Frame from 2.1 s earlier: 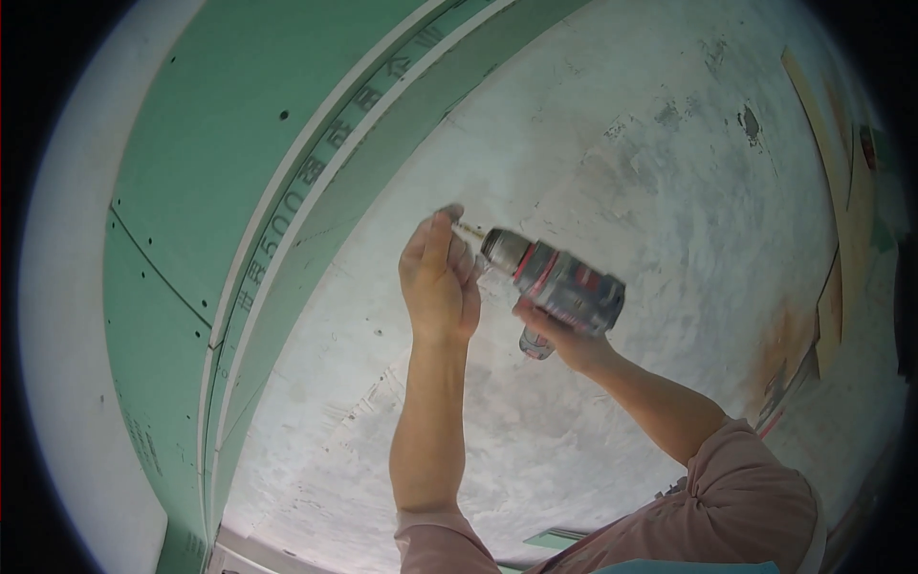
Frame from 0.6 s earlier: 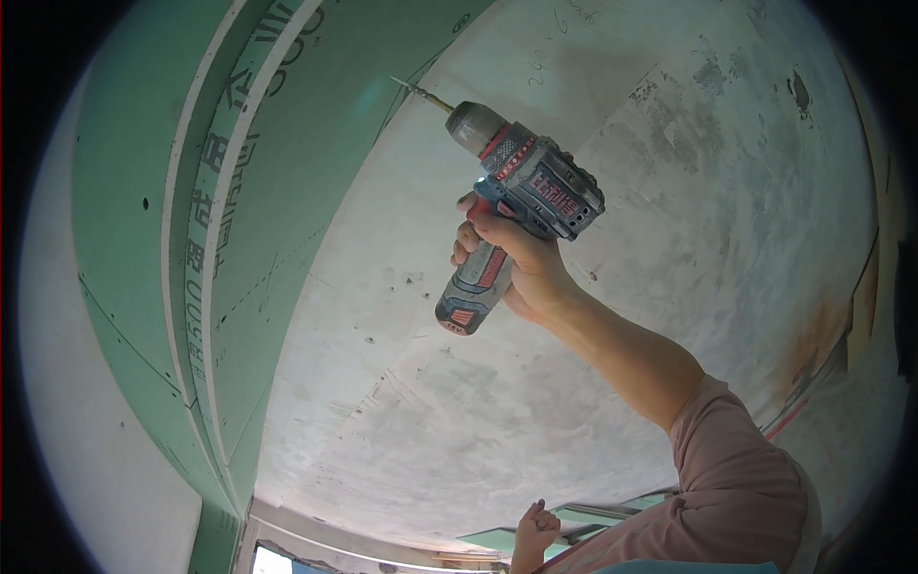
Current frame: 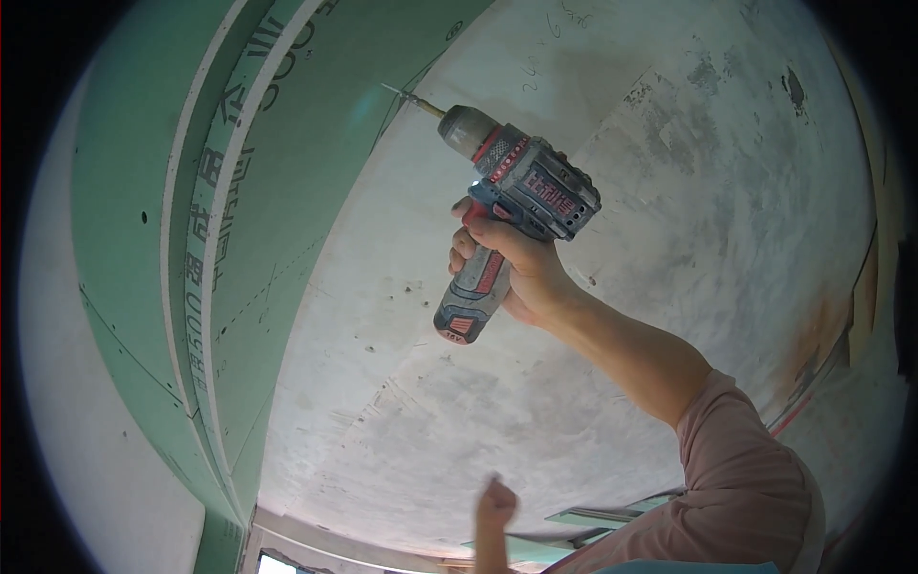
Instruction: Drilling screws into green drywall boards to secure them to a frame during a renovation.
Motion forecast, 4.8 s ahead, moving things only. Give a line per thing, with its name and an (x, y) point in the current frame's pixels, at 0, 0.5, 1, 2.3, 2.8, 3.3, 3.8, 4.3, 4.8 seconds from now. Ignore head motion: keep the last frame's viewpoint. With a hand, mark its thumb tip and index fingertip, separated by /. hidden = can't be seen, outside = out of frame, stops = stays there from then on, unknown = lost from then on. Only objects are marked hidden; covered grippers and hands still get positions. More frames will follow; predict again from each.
gray and red cordless drill: (524, 178) (523, 181) (521, 186) (501, 164) (512, 161) (511, 159) (508, 160) (507, 165) (615, 334)
handful of screws: hidden hidden hidden hidden (536, 521) (544, 517) (552, 518) (558, 518) (565, 513)
left hand: (486, 475)/(487, 491) (394, 93)/(415, 90) (388, 93)/(411, 93) (515, 529)/(505, 508) (535, 505)/(539, 502) (546, 502)/(549, 497) (553, 501)/(555, 499) stops
right hand: (470, 226)/(463, 213) (470, 227)/(460, 214) (467, 237)/(455, 223) (444, 214)/(442, 210) (461, 208)/(454, 201) (457, 211)/(452, 198) (450, 219)/(453, 196) (447, 219)/(445, 185) (569, 376)/(564, 353)

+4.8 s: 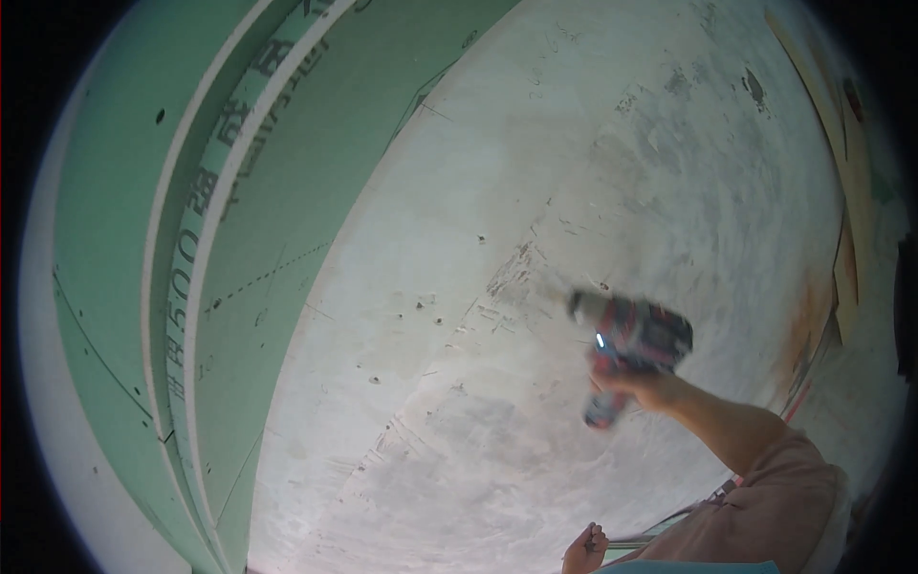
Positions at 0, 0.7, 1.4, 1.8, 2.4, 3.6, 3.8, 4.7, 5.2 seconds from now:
gray and red cordless drill: (637, 330) (734, 380) (745, 396) (748, 293) (628, 96) (589, 75) (587, 71) (581, 75) (586, 81)
drywall screw: hidden hidden (689, 404) (660, 281) (524, 45) (499, 29) (498, 25) (500, 23) hidden
handful of screws: (590, 545) (674, 438) (693, 431) hidden hidden hidden hidden hidden hidden
left hand: (580, 532)/(584, 533) (660, 416)/(663, 415) (676, 400)/(684, 407) (690, 352)/(704, 347) (654, 101)/(665, 105) (591, 69)/(620, 74) (588, 67)/(615, 69) unknown
right hand: (599, 380)/(587, 361) (734, 409)/(727, 399) (748, 422)/(741, 409) (753, 334)/(745, 321) (644, 78)/(623, 59) (604, 62)/(604, 53) (603, 58)/(597, 47) (603, 55)/(598, 43) (614, 61)/(602, 45)

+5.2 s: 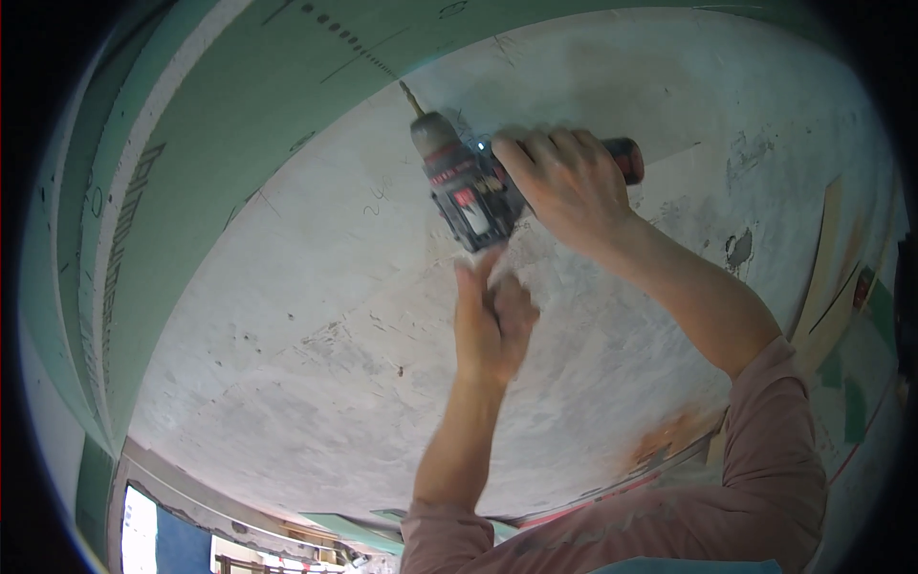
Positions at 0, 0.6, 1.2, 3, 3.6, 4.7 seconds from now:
gray and red cordless drill: (466, 192) (590, 446) (629, 449) (534, 318) (529, 312) (506, 288)
drywall screw: hidden hidden (572, 417) (365, 53) (360, 56) (338, 52)
left hand: (455, 267)/(508, 264) (531, 436)/(536, 434) (560, 403)/(565, 417) (556, 454)/(549, 338) (553, 441)/(544, 323) (517, 439)/(531, 310)
right hand: (535, 172)/(522, 150) (590, 468)/(587, 444) (618, 493)/(612, 467) (587, 262)/(595, 220) (585, 249)/(592, 220) (577, 216)/(591, 201)

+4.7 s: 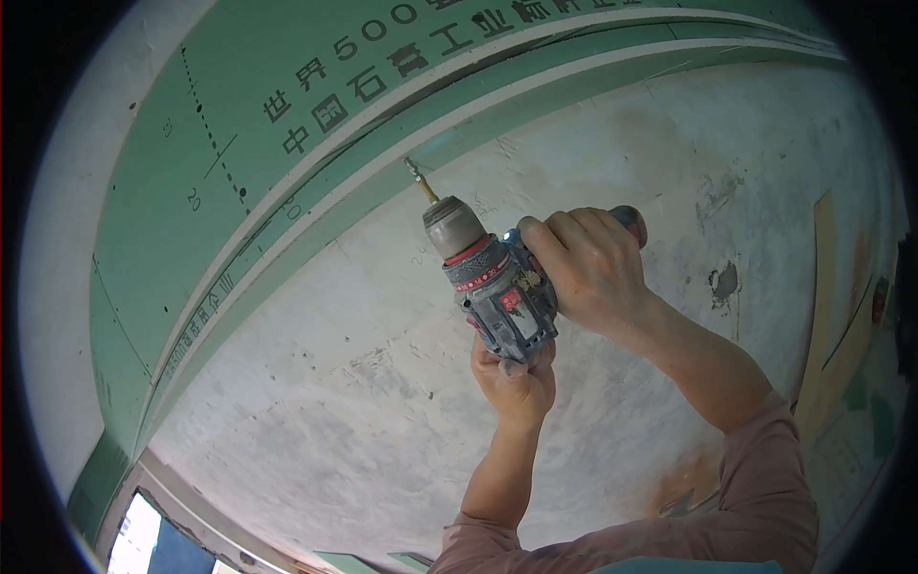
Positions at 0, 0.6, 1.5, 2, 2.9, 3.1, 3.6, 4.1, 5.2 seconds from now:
gray and red cordless drill: (496, 290) (497, 288) (587, 488) (595, 527) (721, 421) (721, 416) (698, 277) (669, 240) (663, 234)
drywall screw: hidden hidden hidden (563, 492) (670, 416) (669, 398) (628, 162) (588, 101) (581, 91)
left hand: (502, 375)/(517, 311) (502, 371)/(518, 311) (542, 478)/(555, 480) (558, 495)/(563, 494) (659, 410)/(665, 416) (665, 388)/(665, 400) (678, 315)/(672, 290) (699, 304)/(667, 256) (694, 299)/(664, 255)
right hand: (538, 250)/(539, 239) (552, 256)/(543, 234) (591, 514)/(593, 484) (598, 552)/(602, 524) (724, 452)/(718, 443) (725, 441)/(718, 429) (710, 254)/(710, 228) (682, 218)/(683, 188) (674, 216)/(677, 184)

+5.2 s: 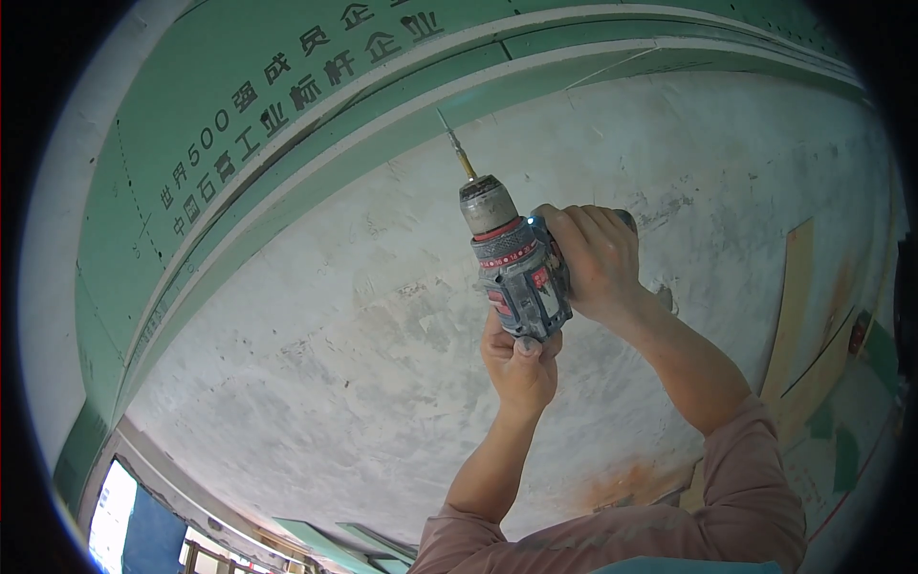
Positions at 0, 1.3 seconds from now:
drywall screw: (442, 119) (455, 134)
left hand: (526, 351)/(528, 291) (442, 122)/(459, 128)

